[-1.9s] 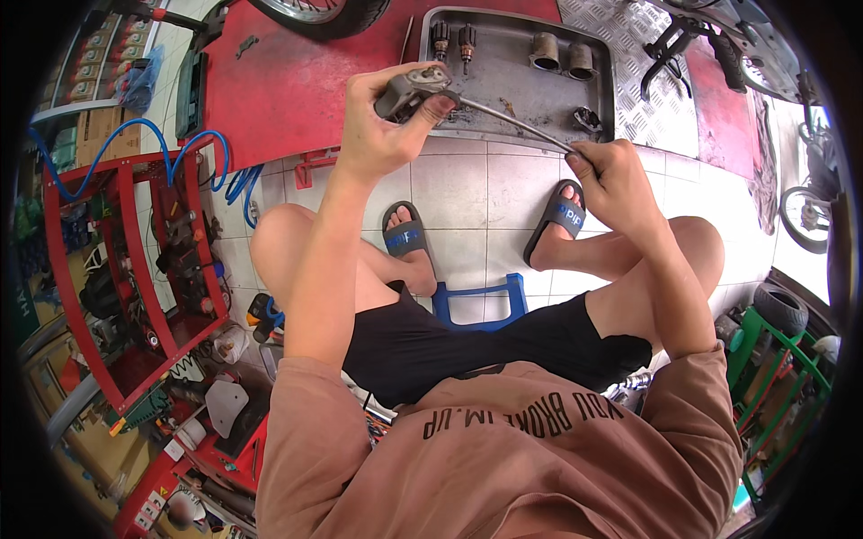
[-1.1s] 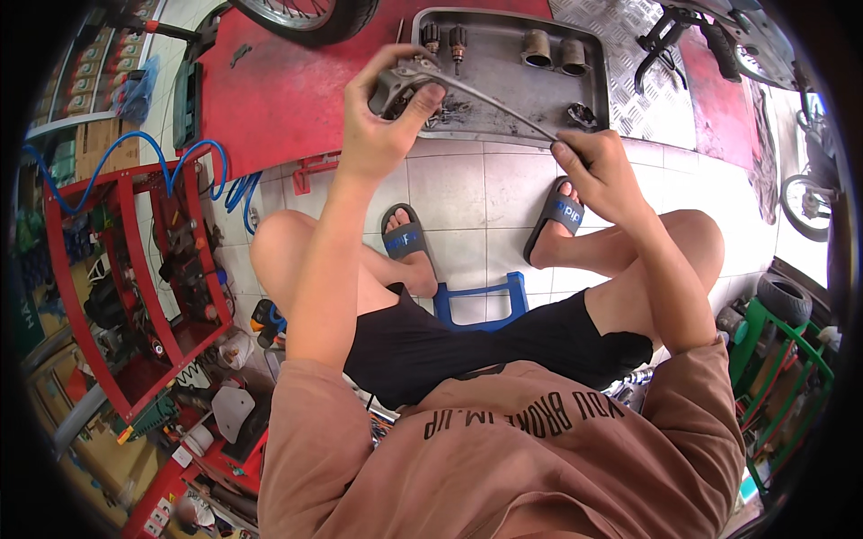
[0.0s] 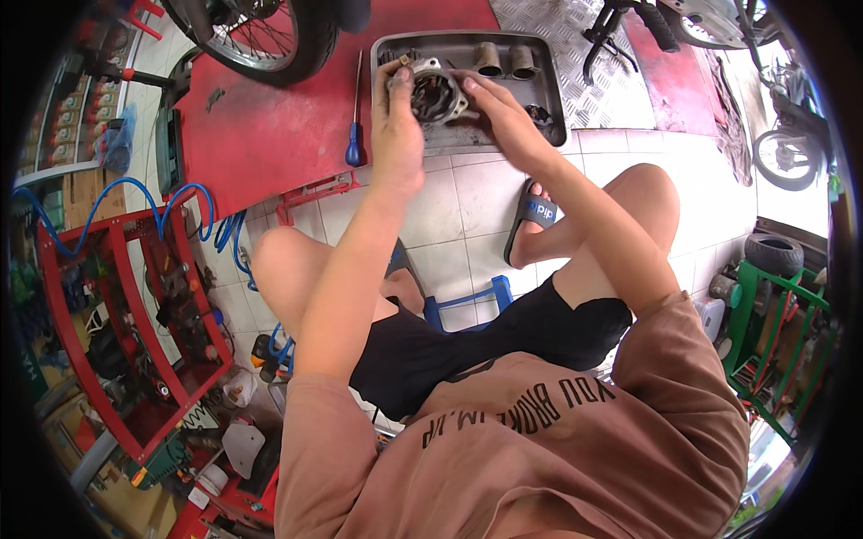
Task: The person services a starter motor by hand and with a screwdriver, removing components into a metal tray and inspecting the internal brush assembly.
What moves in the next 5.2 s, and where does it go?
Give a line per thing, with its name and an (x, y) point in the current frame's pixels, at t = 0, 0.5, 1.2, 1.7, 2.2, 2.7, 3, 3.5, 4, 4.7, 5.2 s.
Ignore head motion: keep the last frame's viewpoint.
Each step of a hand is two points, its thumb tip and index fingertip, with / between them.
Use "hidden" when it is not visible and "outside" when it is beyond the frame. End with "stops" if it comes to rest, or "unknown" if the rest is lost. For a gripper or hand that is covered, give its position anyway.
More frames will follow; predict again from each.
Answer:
starter motor end housing with brushes: (431, 94) (495, 95) (474, 109) (496, 109) (505, 119) (503, 129) (506, 134) (504, 135) (498, 151) stops
left hand: (400, 70)/(411, 64) (474, 80)/(468, 65) (445, 107)/(444, 97) (461, 109)/(463, 91) (483, 119)/(477, 78) (488, 137)/(483, 98) (490, 151)/(489, 108) (494, 142)/(486, 101) (478, 160)/(485, 121) (487, 153)/(490, 126) (487, 139)/(480, 112)
right hand: (463, 81)/(442, 73) (511, 76)/(485, 63) (460, 136)/(466, 74) (480, 134)/(482, 77) (488, 150)/(487, 89) (496, 168)/(477, 101) (499, 177)/(471, 111) (497, 177)/(466, 104) (498, 193)/(458, 126) (517, 195)/(458, 137) (519, 175)/(450, 146)

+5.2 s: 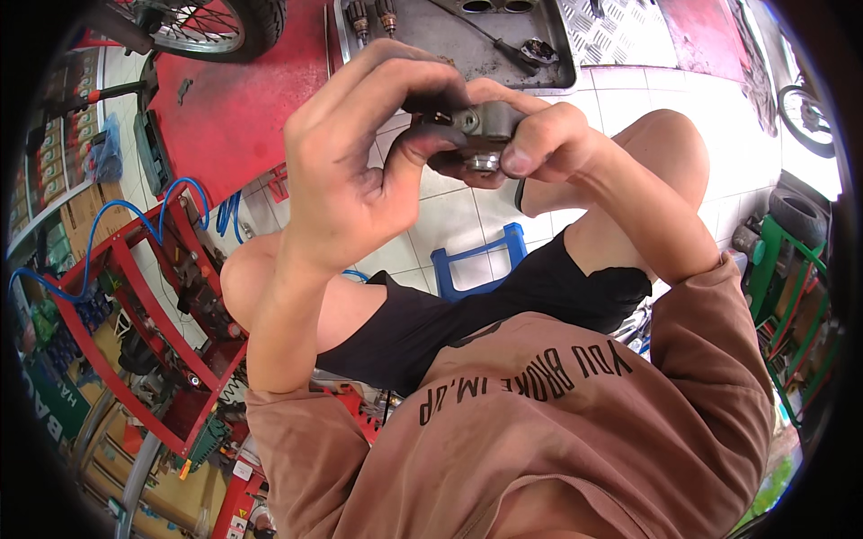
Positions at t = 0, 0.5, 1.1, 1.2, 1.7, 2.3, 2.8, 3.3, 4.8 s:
starter motor end housing with brushes: (483, 135) (478, 121) (465, 123) (454, 120) (463, 111) (500, 112) (479, 58) (470, 45) (500, 64)
left hand: (453, 126)/(440, 86) (441, 100)/(439, 73) (428, 123)/(445, 88) (426, 123)/(448, 97) (442, 106)/(452, 84) (486, 105)/(497, 71) (471, 80)/(479, 27) (454, 59)/(460, 8) (469, 60)/(487, 15)
right hand: (506, 161)/(418, 123) (502, 120)/(445, 161) (475, 96)/(411, 94) (472, 113)/(419, 86) (463, 81)/(430, 84) (529, 80)/(463, 88) (487, 32)/(472, 62) outside/(450, 25) outside/(460, 44)

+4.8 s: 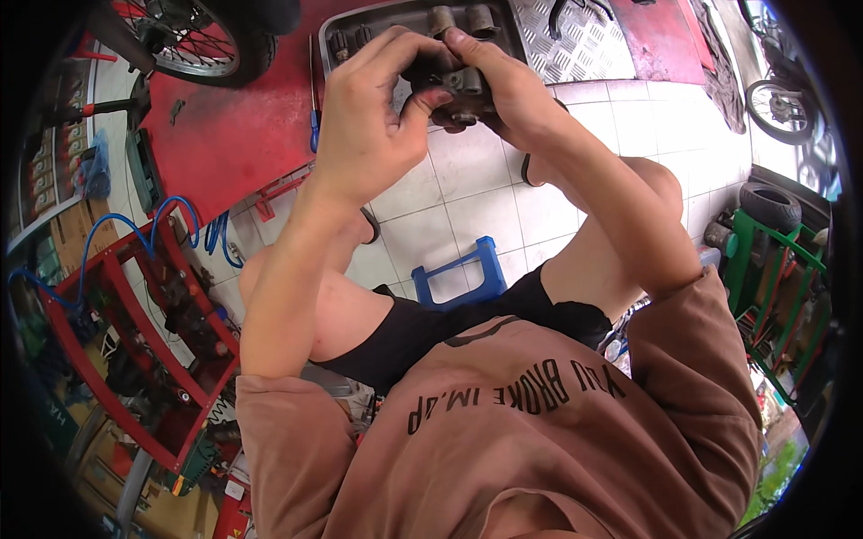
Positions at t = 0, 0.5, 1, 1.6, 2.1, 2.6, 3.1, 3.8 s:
starter motor end housing with brushes: (456, 94) (458, 99) (459, 94) (454, 89) (437, 108) (458, 83) (456, 89) (273, 67)
left hand: (431, 92)/(444, 56) (429, 97)/(443, 64) (424, 97)/(443, 61) (415, 89)/(412, 51) (370, 101)/(408, 65) (387, 96)/(393, 47) (429, 95)/(426, 68) (216, 62)/(251, 37)
right hand: (448, 31)/(425, 78) (448, 35)/(428, 80) (452, 31)/(426, 73) (463, 46)/(421, 51) (443, 42)/(388, 107) (431, 126)/(438, 40) (433, 110)/(433, 37) (499, 51)/(509, 52)

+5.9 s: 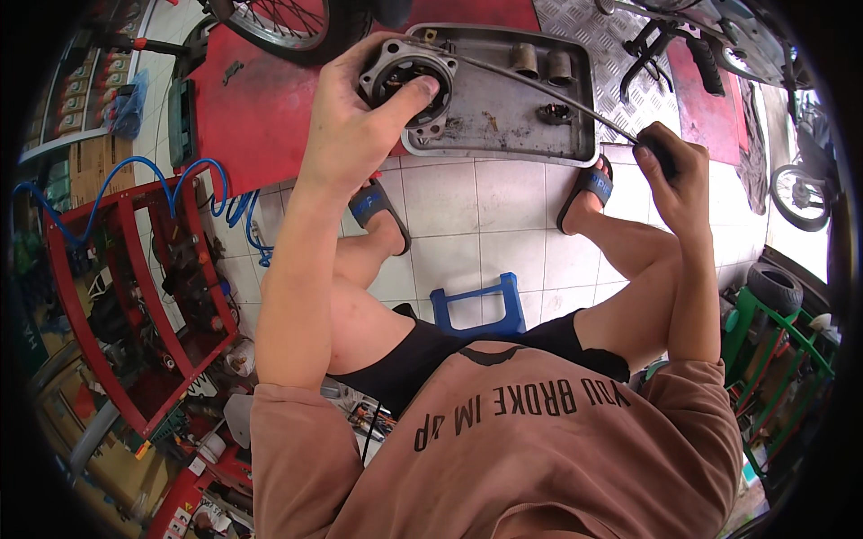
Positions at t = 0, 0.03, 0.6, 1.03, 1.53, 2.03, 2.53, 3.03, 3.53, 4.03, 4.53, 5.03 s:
starter motor end housing with brushes: (409, 84) (408, 84) (402, 84) (388, 77) (373, 67) (379, 61) (411, 74) (530, 177) (520, 207) (524, 223) (541, 245) (548, 221)
long black-handled screwdriver: (573, 105) (573, 106) (572, 114) (550, 114) (533, 118) (539, 120) (549, 116) (591, 109) (553, 129) (545, 119) (448, 113) (480, 97)
left hand: (437, 80)/(430, 60) (436, 80)/(430, 61) (451, 87)/(418, 67) (442, 72)/(402, 56) (432, 65)/(389, 52) (435, 49)/(412, 44) (464, 68)/(447, 58) (554, 196)/(542, 162) (542, 221)/(532, 195) (547, 242)/(535, 228) (549, 265)/(541, 247) (553, 239)/(547, 219)
right hand: (638, 146)/(639, 146) (638, 146)/(639, 147) (638, 163)/(644, 158) (607, 173)/(615, 166) (587, 181)/(600, 167) (571, 188)/(588, 172) (584, 167)/(593, 158) (559, 177)/(558, 160) (552, 205)/(555, 188) (567, 177)/(575, 159) (479, 140)/(480, 122) (491, 123)/(497, 109)

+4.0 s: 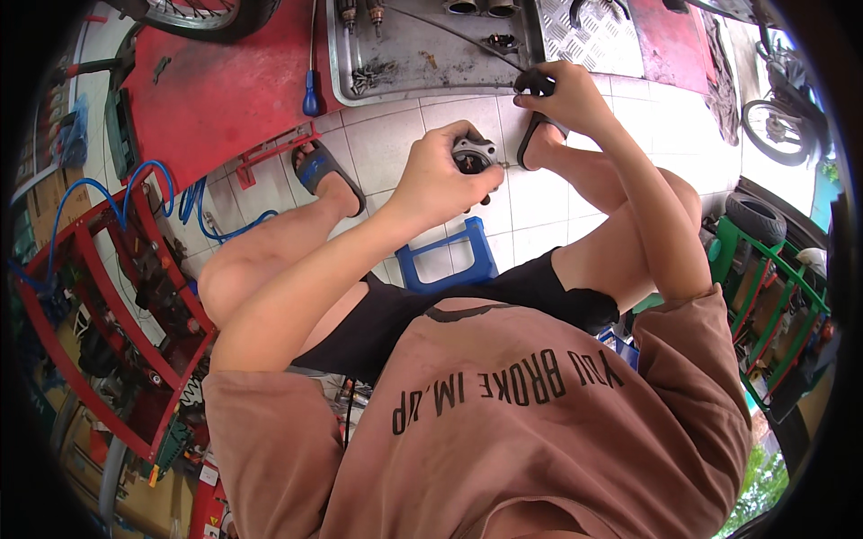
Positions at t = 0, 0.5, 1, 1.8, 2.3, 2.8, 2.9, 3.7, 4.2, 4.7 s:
starter motor end housing with brushes: (473, 156) (494, 177) (499, 149) (471, 57) (494, 80) (490, 75) (489, 75) (531, 102) (530, 109) (512, 133)
long black-handled screwdriver: (485, 47) (383, 60) (415, 36) (550, 16) (506, 23) (459, 28) (442, 26) (569, 41) (550, 46) (504, 68)
left hand: (502, 174)/(487, 161) (506, 199)/(495, 180) (507, 168)/(497, 147) (467, 62)/(457, 40) (455, 58)/(457, 61) (444, 66)/(454, 65) (443, 65)/(453, 68) (498, 113)/(492, 79) (504, 112)/(501, 73) (465, 151)/(471, 129)
right hand: (518, 104)/(525, 86) (420, 82)/(419, 64) (429, 61)/(435, 47) (490, 79)/(494, 46) (490, 106)/(505, 53) (495, 102)/(503, 35) (495, 100)/(503, 35) (554, 151)/(495, 61) (561, 138)/(489, 73) (512, 164)/(499, 121)

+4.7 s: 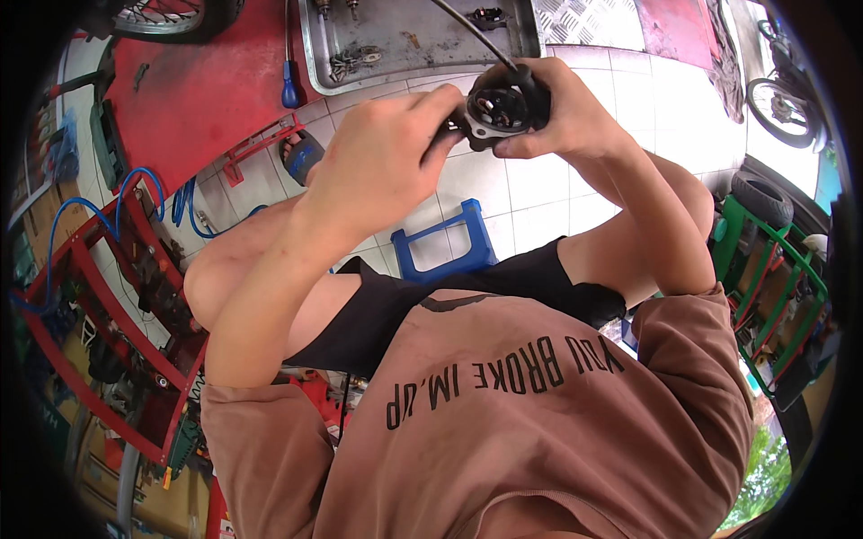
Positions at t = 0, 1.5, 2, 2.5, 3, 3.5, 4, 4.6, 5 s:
starter motor end housing with brushes: (498, 113) (527, 128) (523, 121) (500, 124) (554, 96) (572, 97) (582, 84) (580, 86) (572, 84)
long black-handled screwdriver: (485, 42) (605, 75) (580, 64) (464, 56) (514, 38) (519, 47) (533, 28) (530, 32) (522, 28)
left hand: (446, 137)/(451, 112) (463, 147)/(481, 90) (467, 128)/(478, 89) (460, 126)/(470, 81) (420, 218)/(412, 188) (431, 188)/(422, 167) (409, 147)/(391, 133) (420, 163)/(406, 152) (419, 166)/(406, 154)
right hand: (499, 149)/(485, 101) (526, 183)/(517, 80) (519, 167)/(516, 86) (498, 155)/(506, 76) (549, 121)/(559, 91) (576, 126)/(587, 92) (581, 111)/(592, 63) (580, 114)/(583, 65) (570, 111)/(570, 55)

